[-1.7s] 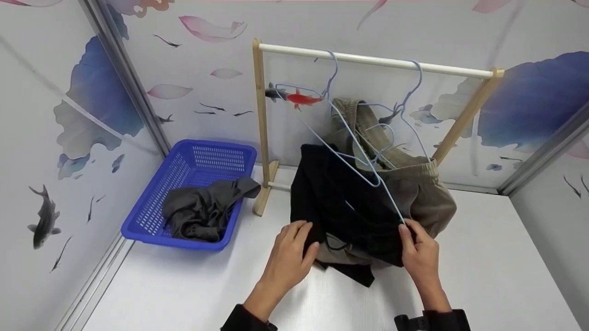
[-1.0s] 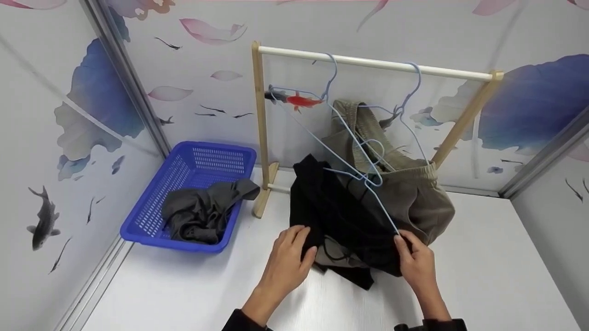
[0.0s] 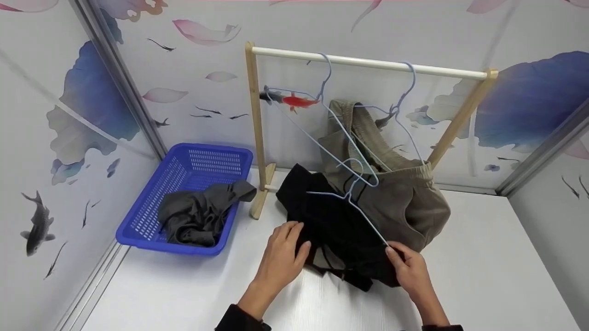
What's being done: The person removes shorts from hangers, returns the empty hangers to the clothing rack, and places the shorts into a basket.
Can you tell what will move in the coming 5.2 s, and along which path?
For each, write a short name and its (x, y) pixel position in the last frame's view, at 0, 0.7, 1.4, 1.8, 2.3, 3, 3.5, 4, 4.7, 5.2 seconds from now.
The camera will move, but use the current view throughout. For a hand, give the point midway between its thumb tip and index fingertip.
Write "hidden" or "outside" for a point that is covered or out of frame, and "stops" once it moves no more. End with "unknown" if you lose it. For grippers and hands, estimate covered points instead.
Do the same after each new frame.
black shorts: (333, 227) (330, 235) (327, 241) (327, 242) (324, 243) (318, 245) (315, 246) stops
light blue wire hanger: (342, 210) (332, 222) (329, 230) (330, 232) (331, 230) (329, 241) (330, 252) (332, 254) stops
left hand: (310, 232) (301, 214) (295, 215) (294, 216) (292, 214) (289, 227) (291, 234) (293, 237) (288, 239) (281, 237)
right hand: (388, 247) (384, 254) (381, 259) (383, 259) (383, 257) (379, 257) (370, 262) (363, 262) (365, 264) (366, 267)

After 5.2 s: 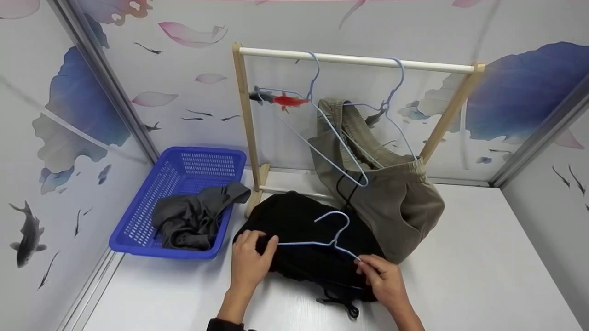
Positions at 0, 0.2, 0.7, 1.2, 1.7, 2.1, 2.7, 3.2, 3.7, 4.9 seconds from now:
left hand: (277, 238) (274, 236) (274, 233) (272, 230) (270, 228) (266, 229) (262, 229) (259, 229) (256, 227) (251, 230)

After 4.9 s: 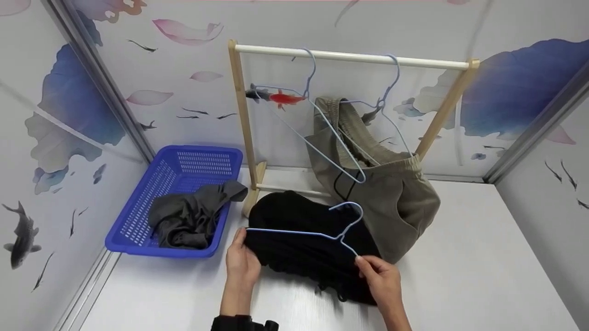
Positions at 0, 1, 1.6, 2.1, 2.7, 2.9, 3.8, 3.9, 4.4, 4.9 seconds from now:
light blue wire hanger: (330, 249) (330, 247) (327, 246) (326, 245) (325, 243) (323, 243) (319, 244) (319, 244) (319, 244) (325, 240)
left hand: (248, 228) (252, 223) (251, 226) (252, 229) (258, 230) (255, 231) (256, 241) (255, 241) (253, 242) (258, 239)
right hand: (360, 260) (358, 259) (356, 258) (355, 256) (353, 254) (351, 254) (347, 255) (347, 255) (348, 255) (352, 253)

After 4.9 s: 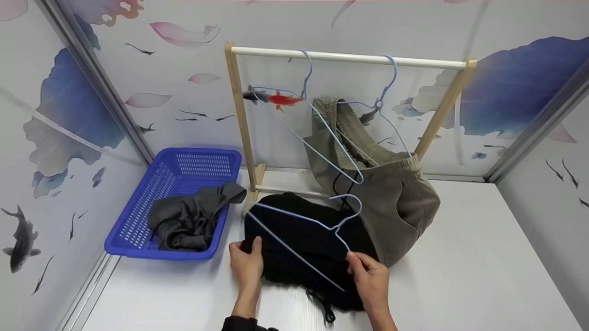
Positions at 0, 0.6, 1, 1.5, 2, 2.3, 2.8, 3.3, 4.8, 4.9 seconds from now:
light blue wire hanger: (324, 241) (326, 239) (325, 239) (322, 241) (318, 243) (316, 245) (315, 247) (313, 248) (305, 243) (305, 243)
left hand: (258, 241) (260, 238) (262, 231) (282, 221) (303, 226) (309, 229) (310, 232) (307, 233) (298, 229) (298, 227)
right hand: (351, 255) (352, 253) (351, 253) (350, 254) (346, 257) (345, 259) (344, 260) (349, 262) (360, 275) (360, 275)

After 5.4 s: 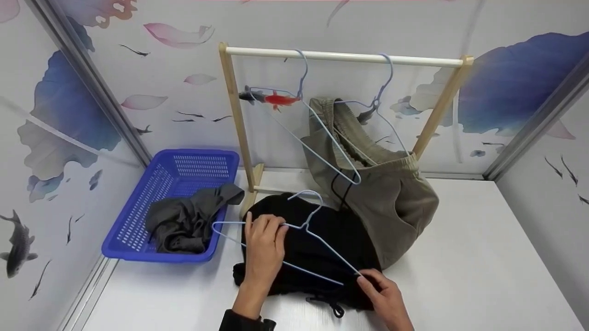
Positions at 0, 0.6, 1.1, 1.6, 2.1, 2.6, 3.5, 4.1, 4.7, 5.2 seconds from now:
light blue wire hanger: (298, 239) (294, 235) (291, 231) (289, 230) (295, 228) (304, 233) (311, 233) (321, 217) (325, 201) (327, 183)
left hand: (292, 224) (287, 221) (282, 218) (280, 217) (284, 220) (293, 222) (299, 222) (295, 230) (293, 237) (293, 237)
right hand: (361, 275) (362, 276) (362, 277) (361, 275) (369, 264) (375, 259) (381, 265) (387, 262) (389, 254) (391, 242)

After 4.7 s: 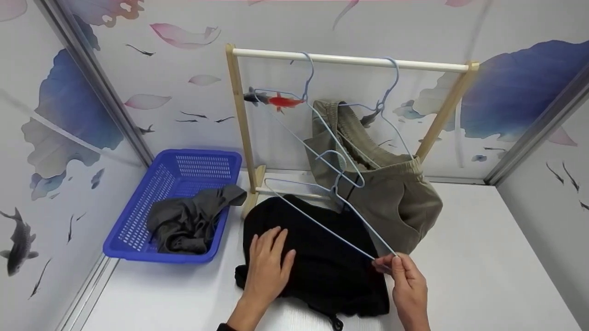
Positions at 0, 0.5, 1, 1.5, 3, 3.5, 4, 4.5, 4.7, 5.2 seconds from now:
light blue wire hanger: (328, 203) (330, 185) (329, 167) (322, 150) (306, 111) (300, 110) (295, 120) stops
right hand: (391, 258) (394, 245) (392, 229) (387, 211) (369, 170) (361, 167) (353, 171) (346, 180) (346, 190) (355, 204)

